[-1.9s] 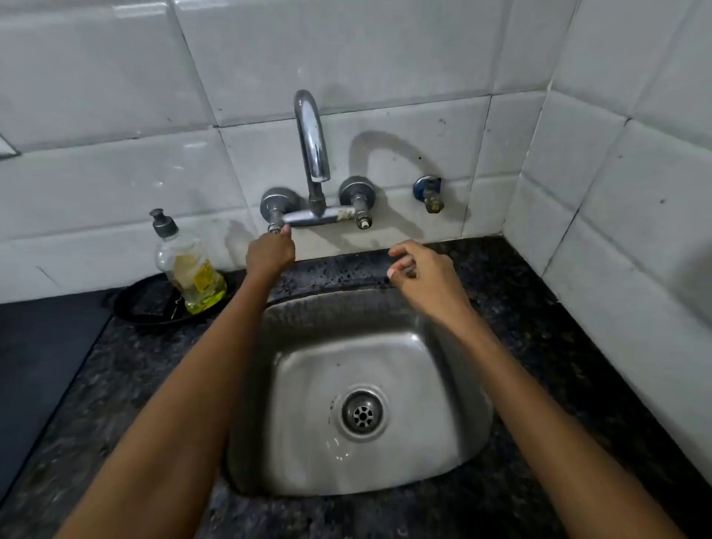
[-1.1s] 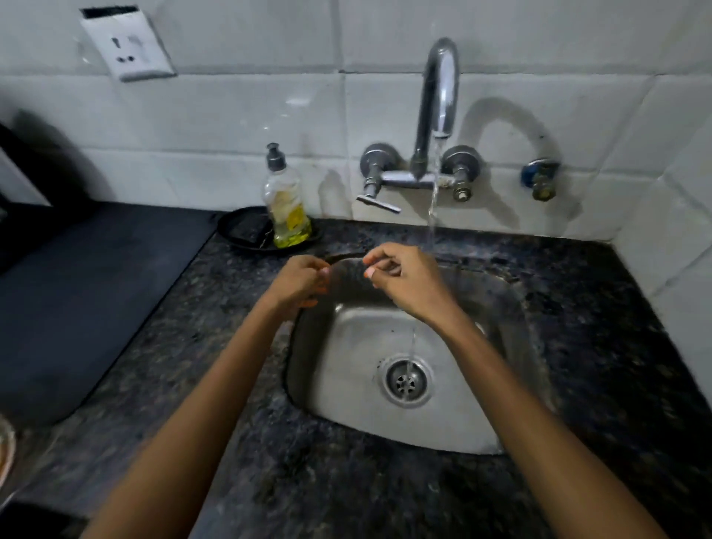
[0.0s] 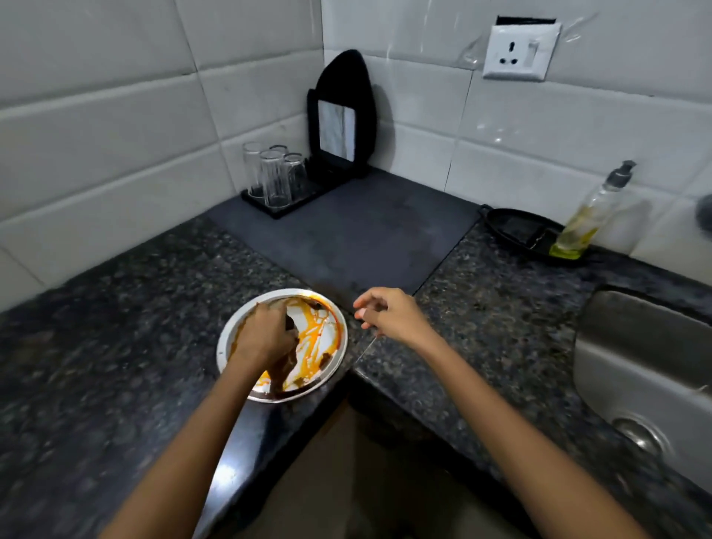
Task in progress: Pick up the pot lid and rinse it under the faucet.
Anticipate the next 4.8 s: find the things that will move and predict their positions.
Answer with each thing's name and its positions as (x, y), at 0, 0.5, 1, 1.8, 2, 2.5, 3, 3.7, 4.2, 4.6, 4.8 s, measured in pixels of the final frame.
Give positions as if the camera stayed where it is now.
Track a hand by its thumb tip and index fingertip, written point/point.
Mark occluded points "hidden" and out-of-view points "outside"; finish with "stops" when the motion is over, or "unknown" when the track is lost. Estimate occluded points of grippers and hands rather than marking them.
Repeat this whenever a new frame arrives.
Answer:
steel pot lid with black knob: (285, 345) (385, 299) (580, 311) (590, 320) (561, 286) (622, 375) (622, 391) (603, 382) (599, 367) (610, 394) (593, 377)
left hand: (295, 330)/(284, 319) (400, 271)/(396, 270) (656, 338)/(636, 339) (695, 270)/(701, 281) (689, 223)/(670, 225) (655, 340)/(680, 338) (658, 336)/(690, 339) (646, 334)/(675, 337) (637, 334)/(660, 331) (656, 343)/(681, 346) (632, 341)/(655, 340)
right hand: (360, 311)/(354, 309) (464, 302)/(457, 295) outside outside outside outside outside/(702, 337) outside outside outside outside

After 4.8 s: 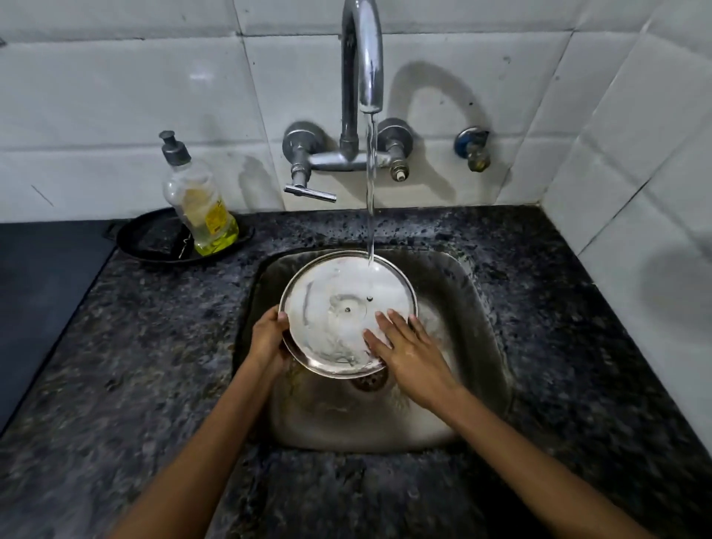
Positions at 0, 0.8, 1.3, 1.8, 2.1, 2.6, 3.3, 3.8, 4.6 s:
steel pot lid with black knob: (348, 313) (354, 281) (356, 292) (358, 291) (354, 292) (369, 305) (345, 289) (356, 292) (353, 287)
left hand: (290, 318)/(300, 310) (306, 245)/(308, 261) (315, 265)/(324, 261) (321, 266)/(335, 255) (327, 257)/(331, 265) (328, 261)/(351, 270) (289, 298)/(291, 296) (300, 315)/(311, 300) (305, 321)/(317, 300)
right hand: (398, 361)/(376, 345) (395, 235)/(404, 251) (393, 239)/(411, 258) (384, 233)/(391, 247) (367, 229)/(394, 246) (368, 209)/(384, 205) (358, 264)/(364, 238) (365, 307)/(388, 264) (357, 347)/(357, 310)

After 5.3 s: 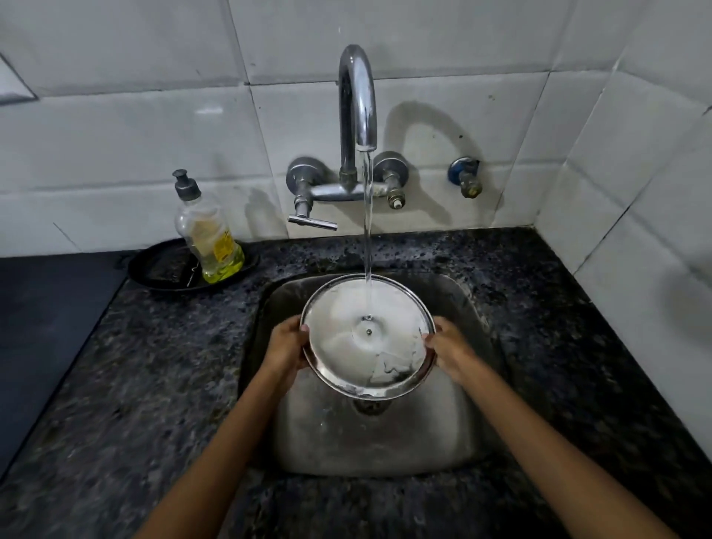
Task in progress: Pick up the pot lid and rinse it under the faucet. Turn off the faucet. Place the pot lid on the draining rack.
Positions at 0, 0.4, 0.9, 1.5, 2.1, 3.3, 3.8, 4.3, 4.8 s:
steel pot lid with black knob: (368, 336) (348, 325) (351, 317) (385, 323) (384, 293) (365, 183) (373, 158) (380, 156) (397, 235)
chrome faucet lever handle: (311, 222) (311, 222) (311, 222) (302, 205) (296, 238) stops
left hand: (309, 329)/(321, 321) (301, 356)/(304, 345) (303, 265)/(304, 281) (294, 234)/(295, 209) (371, 303)/(358, 284) (281, 117)/(281, 109) (285, 86)/(281, 74) (298, 83)/(292, 64) (341, 185)/(342, 189)
right hand: (421, 339)/(415, 325) (409, 327)/(389, 314) (362, 267)/(374, 278) (394, 270)/(412, 272) (394, 260)/(393, 267) (457, 120)/(448, 101) (474, 87)/(464, 69) (484, 84)/(474, 66) (470, 155)/(490, 89)

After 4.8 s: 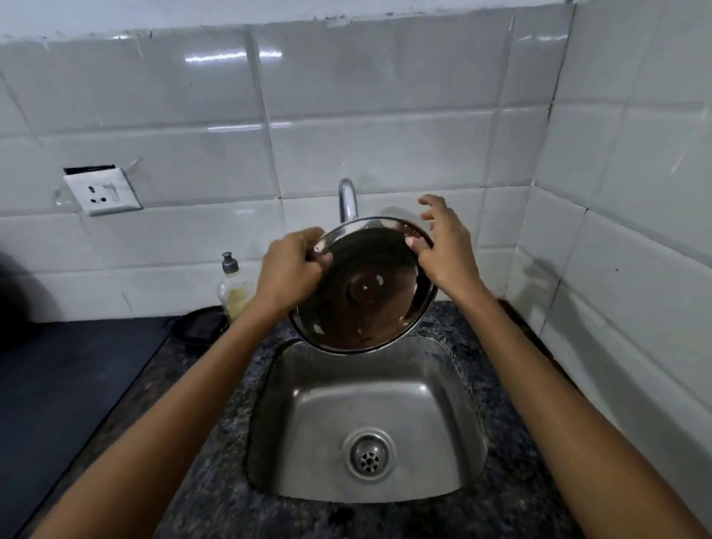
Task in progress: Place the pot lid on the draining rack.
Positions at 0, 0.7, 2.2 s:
steel pot lid with black knob: (365, 286) (144, 350) outside
left hand: (329, 255)/(329, 256) (78, 336)/(94, 345) outside
right hand: (408, 239)/(416, 204) (212, 362)/(189, 354) outside

